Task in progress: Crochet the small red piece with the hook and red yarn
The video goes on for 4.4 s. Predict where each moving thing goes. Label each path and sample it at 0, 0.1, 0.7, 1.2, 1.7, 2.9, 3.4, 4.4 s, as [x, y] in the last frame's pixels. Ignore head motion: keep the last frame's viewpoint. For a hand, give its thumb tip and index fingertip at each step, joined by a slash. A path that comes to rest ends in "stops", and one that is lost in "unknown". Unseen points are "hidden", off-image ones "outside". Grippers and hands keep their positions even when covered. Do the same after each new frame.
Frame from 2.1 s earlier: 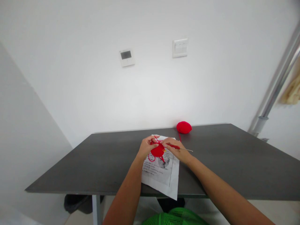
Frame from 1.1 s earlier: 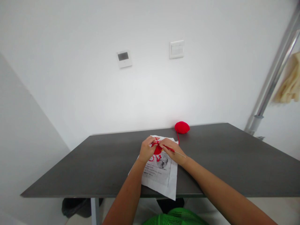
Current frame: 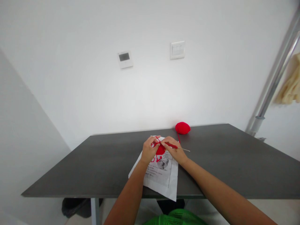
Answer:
red-handled crochet hook: [173, 146] [173, 147] [170, 150] [170, 153] [167, 152] [172, 143] [174, 143] [175, 141]
right hand: [163, 143]/[162, 146] [163, 144]/[162, 144] [163, 148]/[160, 145] [162, 150]/[158, 146] [161, 148]/[158, 146] [164, 142]/[162, 143] [165, 143]/[163, 143] [167, 141]/[166, 141]

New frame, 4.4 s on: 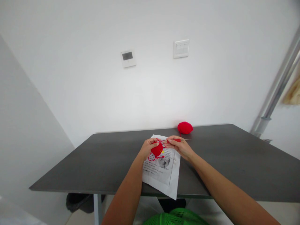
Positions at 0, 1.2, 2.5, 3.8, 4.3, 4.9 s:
small red crochet piece: [157, 149] [160, 149] [160, 152] [154, 149] [150, 149] [150, 150]
red-handled crochet hook: [177, 141] [170, 152] [170, 152] [175, 143] stops
left hand: [160, 144]/[160, 142] [163, 143]/[160, 133] [162, 145]/[164, 138] [159, 145]/[159, 138] [155, 145]/[159, 140] [154, 146]/[158, 143]
right hand: [169, 140]/[168, 140] [163, 147]/[159, 144] [163, 147]/[160, 146] [166, 142]/[164, 142] [166, 144]/[164, 144] [167, 144]/[164, 145]

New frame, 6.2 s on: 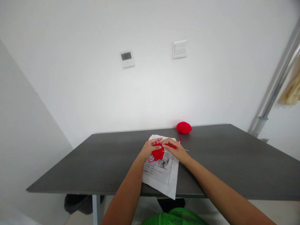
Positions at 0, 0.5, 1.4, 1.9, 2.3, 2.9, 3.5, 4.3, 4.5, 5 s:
red-handled crochet hook: [173, 147] [175, 144] [177, 142] [178, 143] [177, 143] [173, 146] [172, 149] [169, 150] [172, 146] [175, 142]
left hand: [162, 148]/[162, 139] [160, 145]/[161, 141] [159, 145]/[159, 141] [160, 145]/[160, 142] [161, 145]/[160, 143] [161, 144]/[161, 140] [160, 142]/[160, 138] stops

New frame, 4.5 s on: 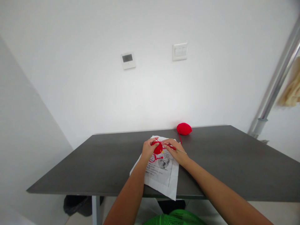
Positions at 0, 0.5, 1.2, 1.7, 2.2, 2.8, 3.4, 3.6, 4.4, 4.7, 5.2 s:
small red crochet piece: [158, 148] [157, 148] [157, 150] [158, 152] [159, 152] [160, 153] [159, 151] [159, 154] [156, 153] [153, 152] [150, 151]
red-handled crochet hook: [172, 148] [176, 143] [177, 142] [174, 146] [174, 146] [173, 149] [169, 154] [171, 152] [173, 147] stops
left hand: [159, 144]/[159, 138] [159, 144]/[159, 141] [160, 145]/[160, 145] [161, 147]/[161, 146] [161, 147]/[162, 143] [162, 148]/[161, 139] [161, 145]/[162, 139] [161, 147]/[164, 141] [160, 148]/[162, 141] [158, 147]/[159, 140] [156, 148]/[159, 143]
right hand: [165, 145]/[163, 145] [166, 143]/[166, 144] [168, 142]/[168, 142] [166, 145]/[163, 145] [166, 145]/[162, 144] [165, 146]/[163, 148] [162, 149]/[160, 151] [163, 148]/[161, 149] [164, 147]/[161, 146] stops

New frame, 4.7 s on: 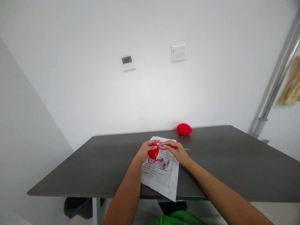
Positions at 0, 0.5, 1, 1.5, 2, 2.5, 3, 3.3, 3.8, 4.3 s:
left hand: [158, 147]/[159, 141] [156, 149]/[159, 144] [156, 151]/[159, 145] [157, 150]/[159, 147] [161, 150]/[162, 147] [162, 151]/[164, 146] [160, 148]/[162, 144] stops
right hand: [164, 146]/[162, 146] [164, 147]/[163, 148] [166, 147]/[164, 149] [167, 144]/[166, 145] [165, 145]/[163, 146] [163, 148]/[161, 148] [165, 146]/[164, 147] [166, 144]/[165, 146] [167, 145]/[168, 148] [166, 145]/[168, 149]

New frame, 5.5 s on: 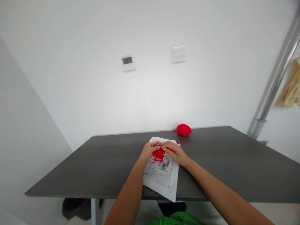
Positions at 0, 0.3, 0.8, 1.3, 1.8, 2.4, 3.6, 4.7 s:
red-handled crochet hook: [172, 151] [170, 151] [168, 152] [168, 152] [173, 146] [175, 144] [173, 149] [170, 152]
right hand: [165, 149]/[161, 149] [165, 149]/[160, 148] [164, 150]/[159, 149] [163, 151]/[158, 149] [166, 145]/[163, 146] [167, 144]/[164, 145] [165, 147]/[163, 149] [164, 149]/[160, 146]

